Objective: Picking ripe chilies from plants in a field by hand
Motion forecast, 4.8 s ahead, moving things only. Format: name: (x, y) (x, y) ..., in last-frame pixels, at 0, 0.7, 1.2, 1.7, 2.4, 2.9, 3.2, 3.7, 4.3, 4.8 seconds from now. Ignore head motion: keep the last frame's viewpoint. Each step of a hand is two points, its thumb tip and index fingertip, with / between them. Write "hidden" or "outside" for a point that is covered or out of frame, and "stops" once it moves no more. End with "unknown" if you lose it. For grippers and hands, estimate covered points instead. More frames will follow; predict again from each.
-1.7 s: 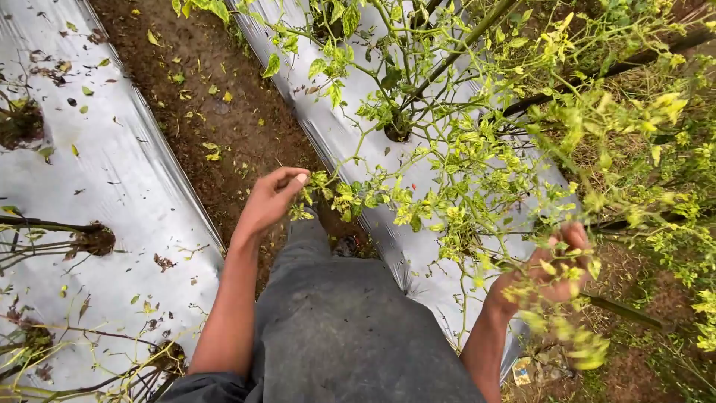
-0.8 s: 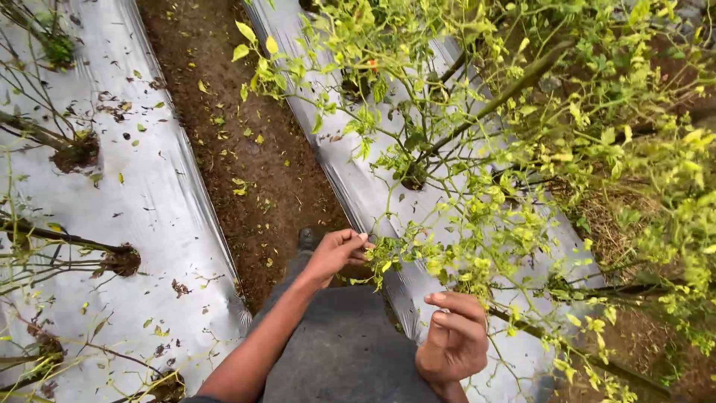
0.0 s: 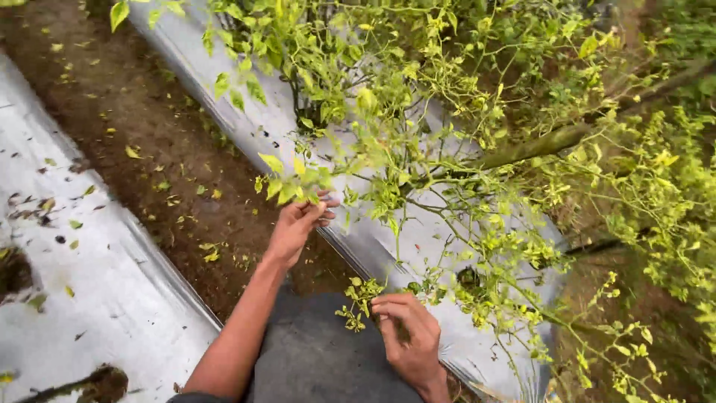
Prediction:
left hand: (324, 205)/(331, 194) (345, 192)/(344, 193) (341, 217)/(348, 210) (340, 224)/(346, 216) (343, 225)/(348, 217) (345, 226)/(352, 217) (346, 224)/(354, 214) (330, 182)/(327, 155) (336, 197)/(343, 196) (339, 210)/(343, 208)
right hand: (382, 311)/(376, 309) (329, 269)/(328, 257) (330, 186)/(350, 179) (358, 199)/(360, 192) (380, 216)/(381, 205) (391, 221)/(381, 212) (395, 207)/(399, 211) (388, 187)/(434, 169) (353, 215)/(364, 180) (340, 216)/(345, 206)

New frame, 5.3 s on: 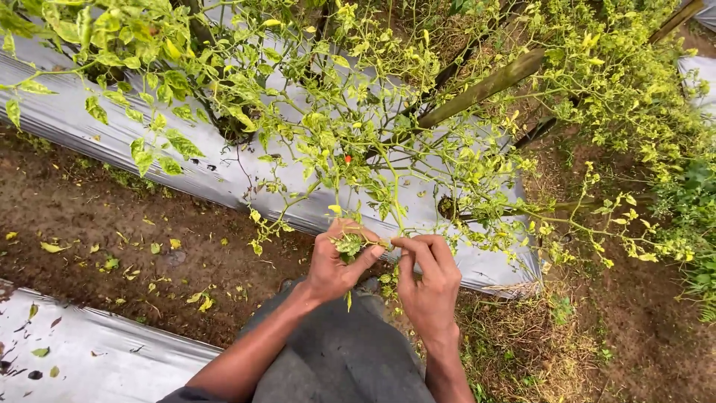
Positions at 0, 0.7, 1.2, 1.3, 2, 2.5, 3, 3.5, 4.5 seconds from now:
left hand: (379, 248)/(379, 243) (335, 249)/(346, 248) (336, 267)/(343, 261) (326, 264)/(333, 259) (296, 83)/(280, 62) (267, 112)/(272, 108) (256, 133)/(256, 134) (249, 136)/(248, 132) (179, 105)/(134, 87)
right hand: (406, 249)/(397, 239) (357, 257)/(343, 241) (331, 271)/(332, 236) (335, 269)/(332, 235) (277, 153)/(266, 129) (293, 136)/(311, 121) (299, 154)/(302, 153) (309, 169)/(293, 173) (236, 166)/(213, 119)

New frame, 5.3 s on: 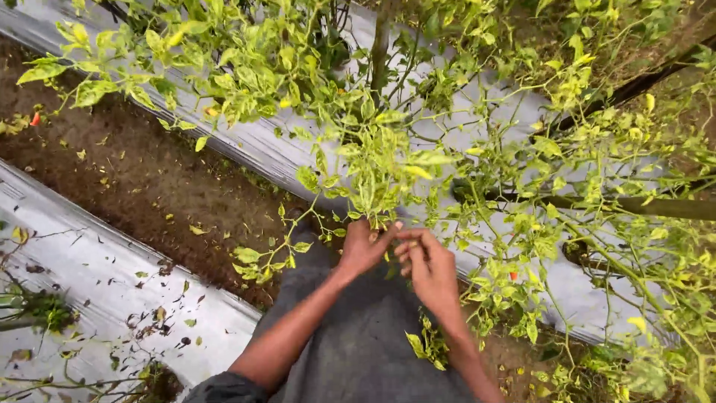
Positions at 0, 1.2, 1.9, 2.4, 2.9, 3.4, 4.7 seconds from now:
small yellow-orange chili: hidden hidden hidden hidden hidden (414, 149) (412, 240)
left hand: (399, 220)/(375, 249) (398, 242)/(398, 235) (398, 255)/(390, 258) (475, 129)/(486, 97) (436, 33)/(437, 36) (385, 155)/(392, 168) (407, 191)/(414, 186)
right hand: (415, 246)/(398, 238) (408, 233)/(405, 210) (405, 227)/(401, 209) (387, 247)/(384, 225) (392, 244)/(389, 212) (406, 241)/(404, 233) (407, 244)/(411, 248)

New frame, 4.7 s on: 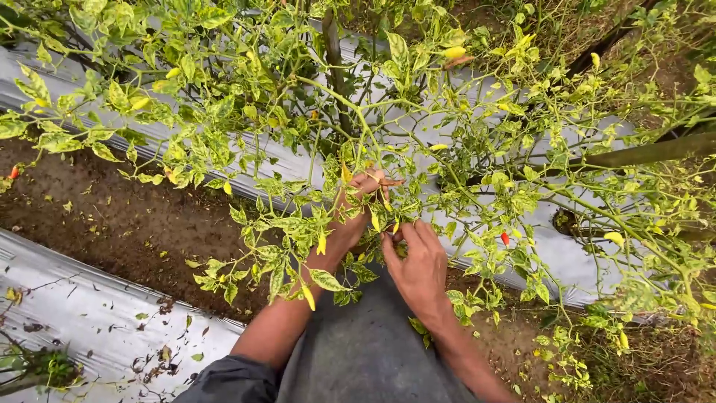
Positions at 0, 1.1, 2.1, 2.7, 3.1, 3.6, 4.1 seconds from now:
small yellow-orange chili: (393, 232) (432, 244) hidden hidden hidden (431, 267) hidden
shriveled orange-brown chili: (459, 62) (459, 62) (459, 62) (459, 62) (459, 62) (413, 200) hidden
left hand: (382, 187)/(388, 181) (368, 189)/(384, 188) (386, 197)/(382, 181) (399, 189)/(409, 164) (388, 191)/(402, 174) (387, 185)/(392, 180) (391, 226)/(387, 185)
right hand: (390, 237)/(394, 240) (454, 214)/(435, 201) (394, 235)/(391, 233) (378, 251)/(383, 253) (386, 246)/(384, 249) (421, 235)/(409, 224) (405, 229)/(393, 216)

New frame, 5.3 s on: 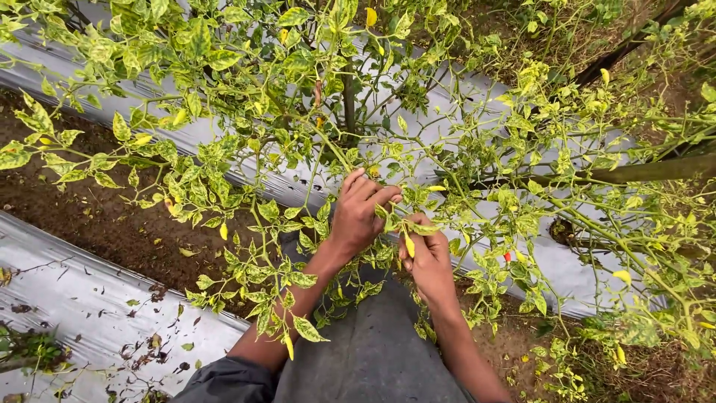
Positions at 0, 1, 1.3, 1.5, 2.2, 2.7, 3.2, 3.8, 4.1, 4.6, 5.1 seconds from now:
leafy chili branch with yellow pods: hidden hidden hidden hidden hidden hidden hidden hidden outside (314, 31) (315, 58)
left hand: (397, 196)/(396, 191) (366, 175)/(369, 155) (371, 156)/(339, 118) (365, 166)/(348, 133) (376, 188)/(357, 155) (375, 192)/(375, 162) (370, 186)/(361, 151) (256, 90)/(239, 64) (273, 27)/(242, 14) (305, 103)/(306, 95) (259, 135)/(308, 122)
right hand: (409, 229)/(394, 228) (388, 236)/(386, 229) (396, 277)/(386, 256) (395, 285)/(391, 263) (378, 179)/(373, 181) (392, 194)/(381, 195) (390, 197)/(380, 185) (373, 195)/(374, 191) (375, 189)/(378, 187) (386, 190)/(387, 190) (400, 198)/(398, 195)

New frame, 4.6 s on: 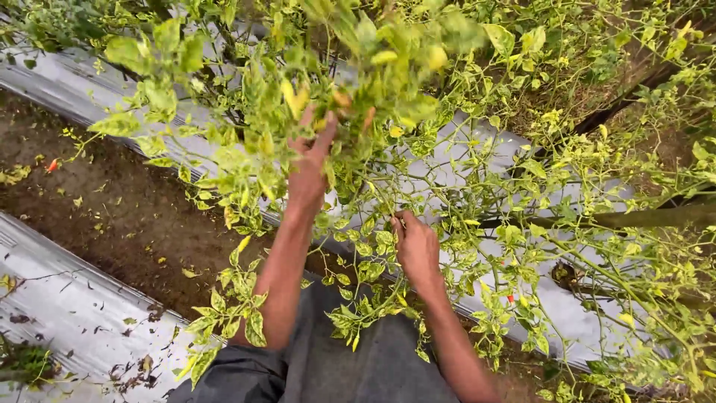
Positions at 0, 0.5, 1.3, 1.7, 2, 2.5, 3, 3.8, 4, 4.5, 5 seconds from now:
small dark orange chili: hidden hidden (410, 169) (418, 174) (417, 208) hidden hidden hidden (419, 242) hidden hidden
leafy chili branch with yellow pods: (341, 78) (338, 100) (339, 132) (338, 141) (327, 186) (317, 190) (338, 230) (353, 237) (331, 214) (332, 226) (337, 174)
left hand: (329, 137)/(328, 131) (283, 162)/(326, 155) (380, 158)/(369, 159) (355, 180)/(356, 162) (353, 194)/(354, 171) (357, 188)/(357, 168) (368, 189)/(362, 177) (375, 184)/(365, 168) (357, 170)/(354, 157) (357, 171)/(357, 165) (343, 174)/(341, 163)
right hand: (394, 221)/(394, 222) (407, 230)/(405, 227) (408, 221)/(400, 208) (434, 178)/(423, 165) (384, 195)/(387, 192) (399, 202)/(391, 205) (405, 199)/(398, 194) (408, 200)/(400, 190) (418, 219)/(405, 207) (377, 212)/(364, 213) (393, 192)/(386, 192)

